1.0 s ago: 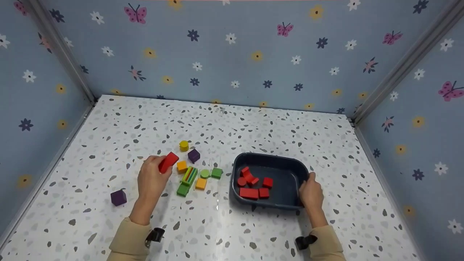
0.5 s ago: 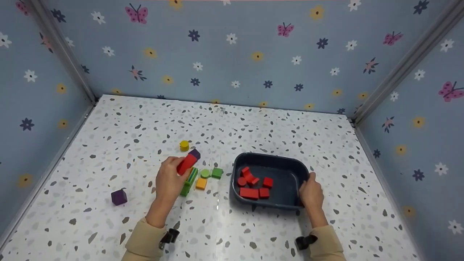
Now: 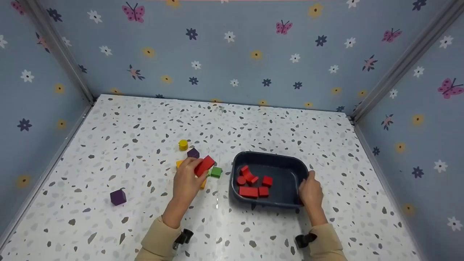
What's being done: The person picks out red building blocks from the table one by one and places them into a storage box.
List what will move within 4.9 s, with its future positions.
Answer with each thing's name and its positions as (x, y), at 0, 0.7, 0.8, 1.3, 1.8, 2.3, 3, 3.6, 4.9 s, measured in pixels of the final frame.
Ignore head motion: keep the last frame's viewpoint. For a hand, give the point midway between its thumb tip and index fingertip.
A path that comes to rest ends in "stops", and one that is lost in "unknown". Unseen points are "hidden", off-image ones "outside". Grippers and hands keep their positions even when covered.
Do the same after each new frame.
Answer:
red rectangular block: (204, 165) (231, 167) (234, 169) (251, 173) (266, 179) (276, 184) (283, 187) (283, 191) (283, 192)
left hand: (201, 162) (226, 164) (230, 165) (246, 170) (260, 176) (270, 180) (275, 187) stops

